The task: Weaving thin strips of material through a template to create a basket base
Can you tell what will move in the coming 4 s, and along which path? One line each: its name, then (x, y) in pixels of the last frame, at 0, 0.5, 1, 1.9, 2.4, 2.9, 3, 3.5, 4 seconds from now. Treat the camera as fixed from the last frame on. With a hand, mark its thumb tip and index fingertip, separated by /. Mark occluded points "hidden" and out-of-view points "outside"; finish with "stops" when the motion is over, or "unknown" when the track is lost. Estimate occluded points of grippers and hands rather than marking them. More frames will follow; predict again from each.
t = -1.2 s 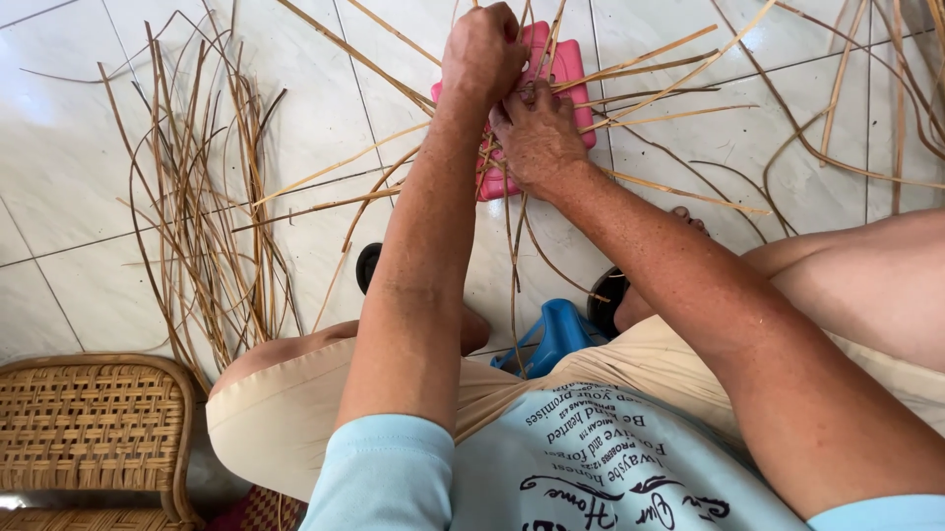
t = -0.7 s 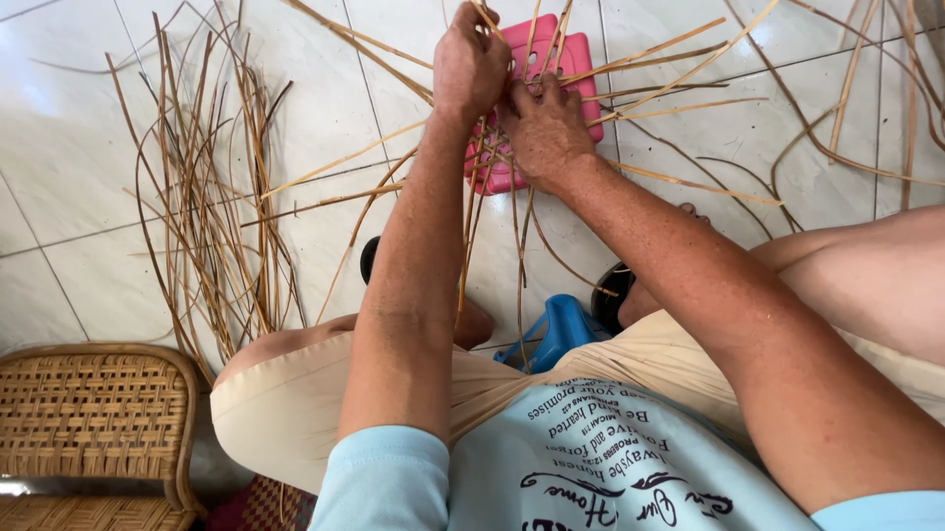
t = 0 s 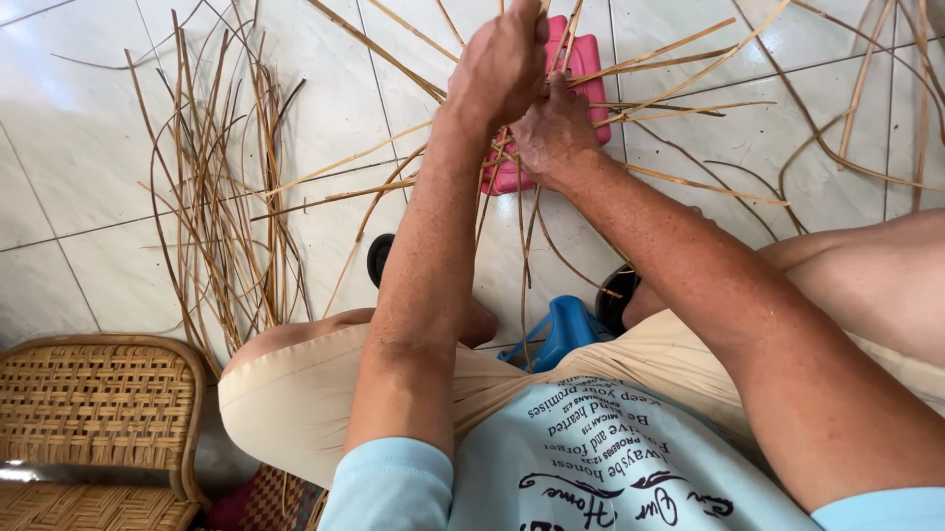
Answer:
right hand: (514, 153)/(521, 116) (524, 152)/(506, 85) (523, 156)/(502, 85) (535, 90)/(523, 76) (540, 98)/(531, 86) (534, 92)/(524, 68) (525, 98)/(505, 65) (519, 115)/(519, 79) (530, 97)/(514, 61)

